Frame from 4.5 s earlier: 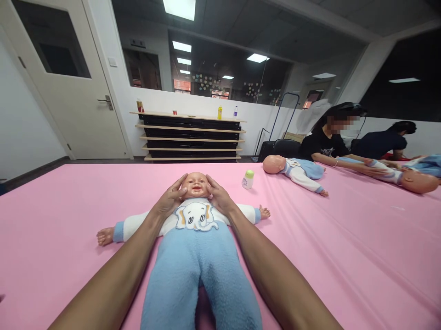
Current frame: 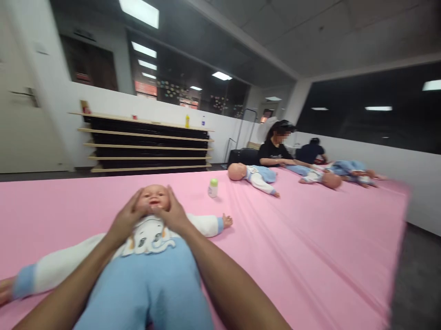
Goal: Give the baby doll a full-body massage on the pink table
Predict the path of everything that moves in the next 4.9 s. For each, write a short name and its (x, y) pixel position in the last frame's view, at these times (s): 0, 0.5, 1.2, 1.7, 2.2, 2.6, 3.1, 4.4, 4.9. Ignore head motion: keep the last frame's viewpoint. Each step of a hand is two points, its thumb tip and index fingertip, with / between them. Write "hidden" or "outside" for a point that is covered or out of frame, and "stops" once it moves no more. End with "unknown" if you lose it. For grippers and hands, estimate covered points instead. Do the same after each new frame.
right hand: (156, 207)/(171, 187) (157, 205)/(170, 188) (158, 205)/(169, 188) (156, 208)/(169, 188) (157, 206)/(168, 188) (157, 210)/(169, 188) (163, 203)/(168, 189) (155, 212)/(171, 188) (165, 199)/(169, 189)

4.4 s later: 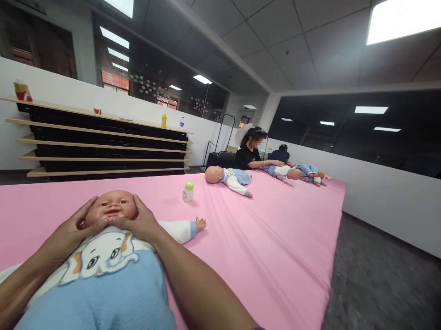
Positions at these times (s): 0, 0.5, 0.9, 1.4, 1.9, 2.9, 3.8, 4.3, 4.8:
right hand: (114, 223)/(137, 194) (129, 207)/(136, 195) (125, 211)/(137, 196) (114, 220)/(135, 194) (126, 209)/(133, 196) (119, 218)/(135, 195) (116, 219)/(132, 196) (118, 218)/(134, 195) (115, 223)/(134, 195)

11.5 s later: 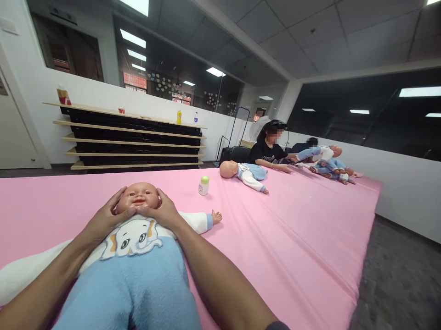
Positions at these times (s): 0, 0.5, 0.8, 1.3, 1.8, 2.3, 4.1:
right hand: (140, 209)/(155, 187) (141, 208)/(152, 188) (147, 199)/(155, 187) (145, 202)/(155, 187) unknown

